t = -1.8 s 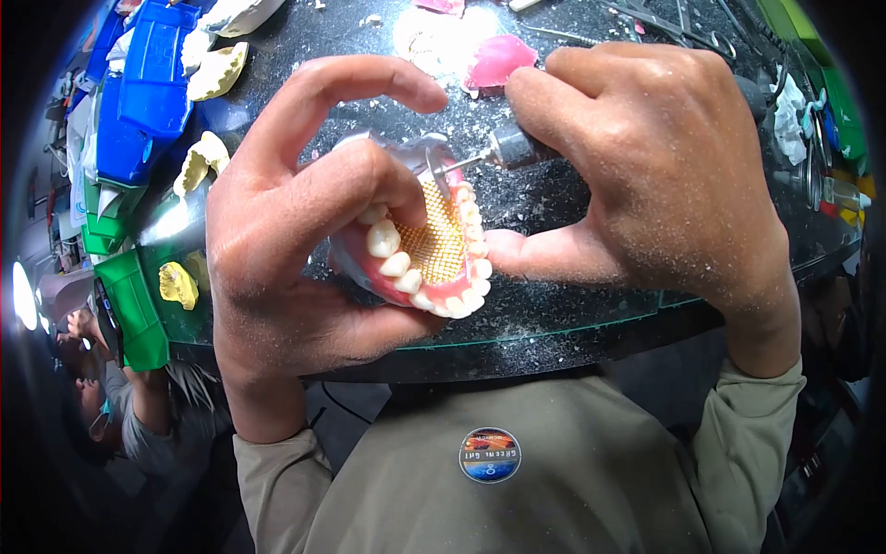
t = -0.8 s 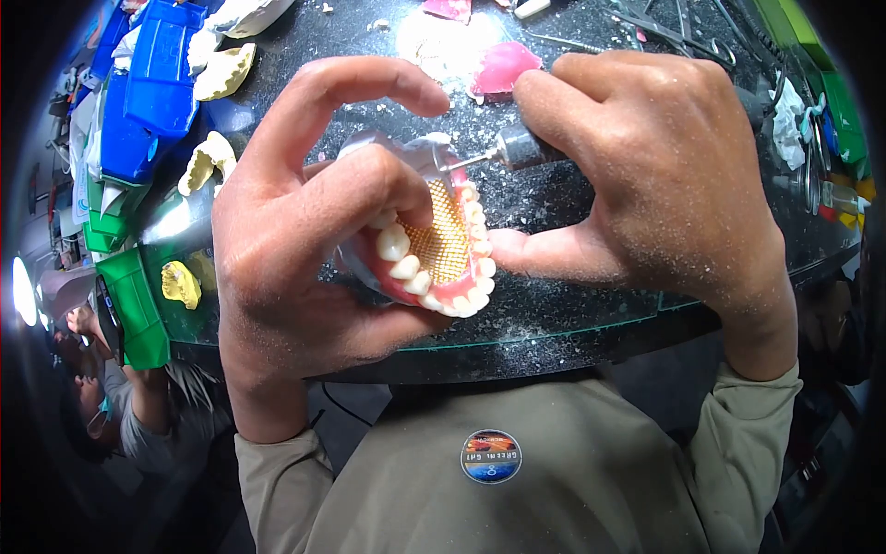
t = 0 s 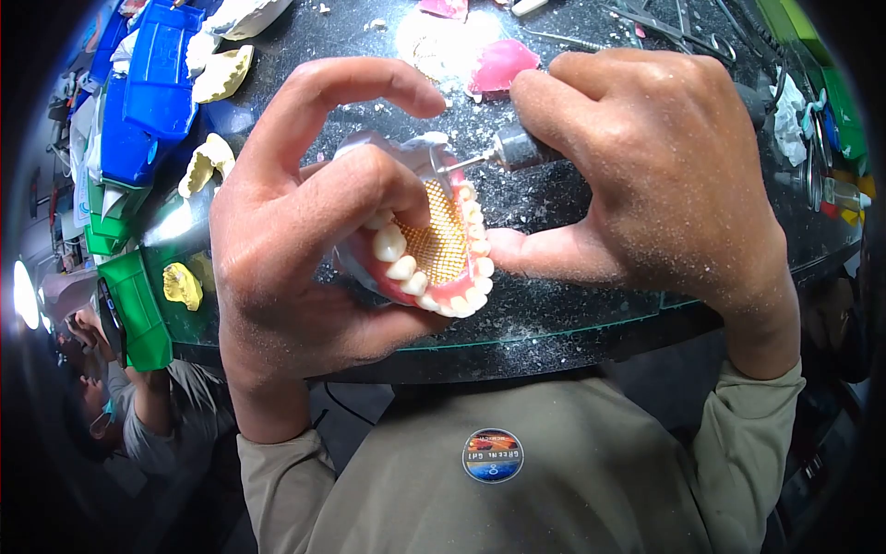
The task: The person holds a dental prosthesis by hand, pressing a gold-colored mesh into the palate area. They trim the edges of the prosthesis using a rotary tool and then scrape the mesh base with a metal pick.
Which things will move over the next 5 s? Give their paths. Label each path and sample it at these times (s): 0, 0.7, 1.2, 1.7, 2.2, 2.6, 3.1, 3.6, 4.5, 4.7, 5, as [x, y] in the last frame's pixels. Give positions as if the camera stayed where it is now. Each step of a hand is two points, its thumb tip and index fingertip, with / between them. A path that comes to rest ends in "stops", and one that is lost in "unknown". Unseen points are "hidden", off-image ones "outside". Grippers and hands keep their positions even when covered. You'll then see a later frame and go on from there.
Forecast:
denture with gold mesh on plaster cast: [424, 230] [406, 198] [244, 101] [303, 86] [418, 133] [439, 146] [415, 174] [428, 234] [438, 288] [441, 294] [438, 319]
rotary tool with cutting disc: [523, 147] [625, 152] hidden hidden hidden hidden hidden hidden hidden hidden hidden
metal pick: hidden hidden hidden hidden hidden hidden hidden [742, 334] [706, 244] [697, 203] [741, 288]
left hand: [459, 291]/[403, 208] [445, 253]/[380, 177] [251, 249]/outside [183, 92]/[316, 4] [309, 75]/[453, 55] [358, 233]/[465, 70] [273, 216]/[487, 93] [380, 451]/[529, 137] [377, 471]/[546, 217] [402, 450]/[559, 237] [380, 487]/[558, 243]
right hand: [500, 234]/[565, 132] [577, 172]/[562, 82] unknown

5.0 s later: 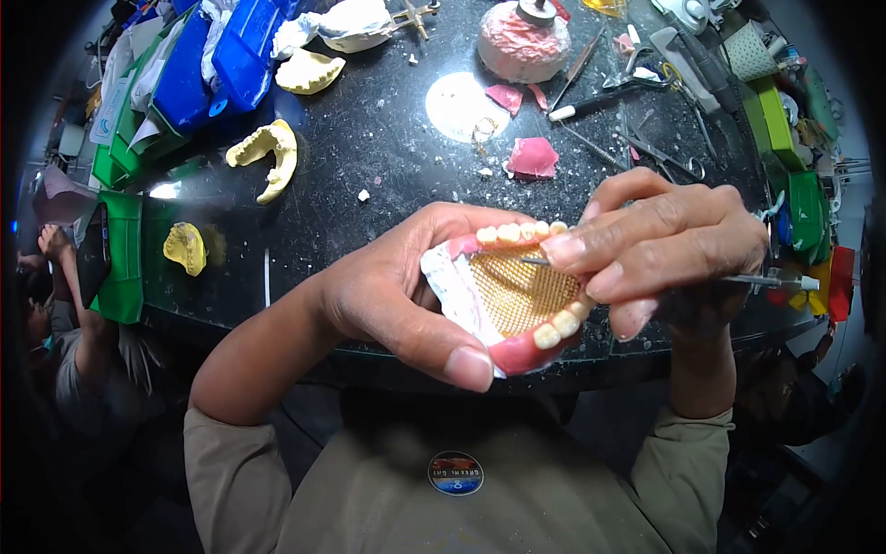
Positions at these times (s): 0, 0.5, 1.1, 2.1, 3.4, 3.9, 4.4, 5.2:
denture with gold mesh on plaster cast: [509, 294] [517, 298] [517, 240] [495, 249] stops
metal pick: [658, 273] [653, 245] [682, 213] [578, 289] [590, 286] [581, 287] [589, 282] [601, 274]
left hand: [471, 393]/[566, 272] [432, 385]/[583, 275] [454, 238]/[551, 230] [487, 230]/[539, 220] [487, 235]/[533, 216] [484, 232]/[531, 214] stops
right hand: [633, 359]/[606, 283] [676, 315]/[625, 261] [706, 273]/[671, 194] [541, 303]/[540, 253] [552, 318]/[551, 267] [542, 304]/[539, 254] [553, 313]/[540, 247] [582, 317]/[554, 246]

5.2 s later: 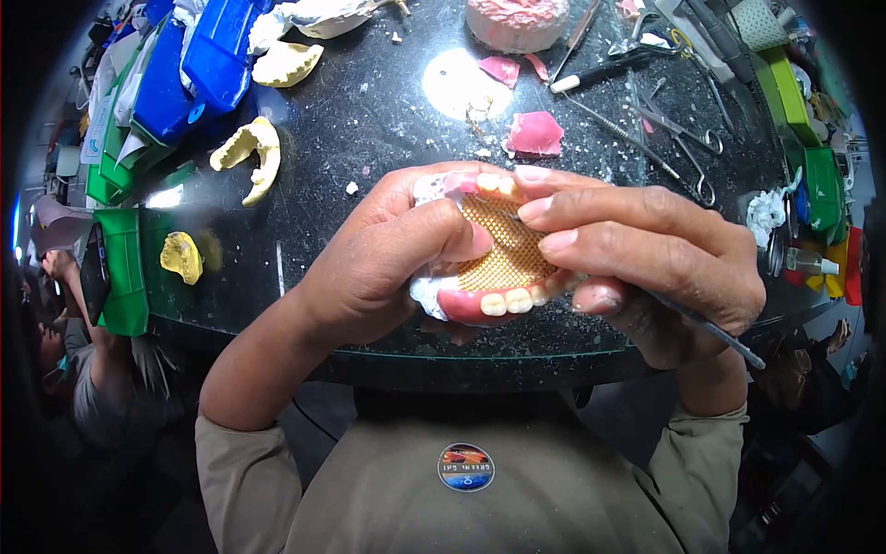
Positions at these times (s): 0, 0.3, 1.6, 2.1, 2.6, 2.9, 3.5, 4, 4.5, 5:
denture with gold mesh on plaster cast: [493, 248] [491, 247] [495, 249] [501, 253] [506, 262] [495, 260] [485, 258] [484, 260] [489, 264] [488, 265]
metal pick: [616, 280] [612, 280] [623, 256] [629, 254] [636, 258] [630, 271] [612, 287] [615, 282] [618, 283] [624, 273]
left hand: [472, 226]/[540, 201] [463, 231]/[541, 208] [474, 231]/[542, 204] [479, 235]/[535, 194] [485, 251]/[539, 202] [484, 244]/[539, 207] [470, 237]/[536, 220] [478, 234]/[538, 228] [485, 242]/[542, 236] [485, 238]/[540, 239]
right hand: [592, 335]/[559, 244] [586, 329]/[559, 246] [593, 306]/[560, 234] [606, 313]/[566, 243] [610, 309]/[575, 249] [598, 322]/[567, 252] [577, 310]/[557, 254] [571, 329]/[555, 261] [570, 319]/[559, 258] [583, 315]/[568, 249]

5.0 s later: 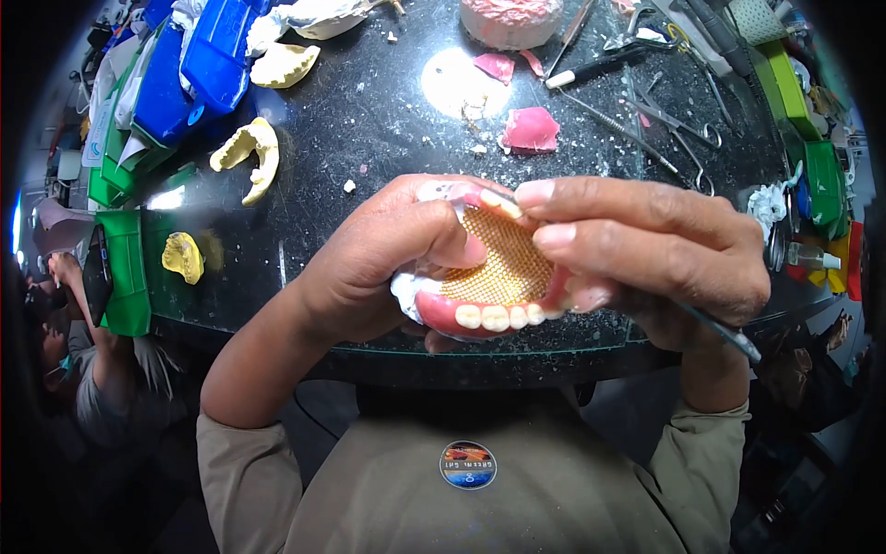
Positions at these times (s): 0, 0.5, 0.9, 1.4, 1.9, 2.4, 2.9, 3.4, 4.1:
denture with gold mesh on plaster cast: [482, 259] [475, 252] [476, 253] [479, 256] [485, 258] [488, 258] [490, 257] [482, 257] [514, 235]
metal pick: [616, 263] [606, 269] [607, 272] [610, 271] [613, 269] [619, 263] [621, 262] [614, 270] [715, 253]
left hand: [477, 231]/[534, 232] [465, 220]/[527, 227] [469, 223]/[528, 234] [473, 229]/[532, 230] [478, 228]/[532, 225] [481, 237]/[537, 220] [478, 238]/[531, 216] [471, 235]/[531, 214] [507, 247]/[537, 185]
right hand: [575, 306]/[559, 240] [562, 313]/[550, 245] [562, 318]/[547, 248] [569, 321]/[548, 249] [576, 332]/[544, 253] [594, 329]/[560, 248] [595, 325]/[560, 249] [581, 324]/[553, 250] [652, 207]/[608, 133]

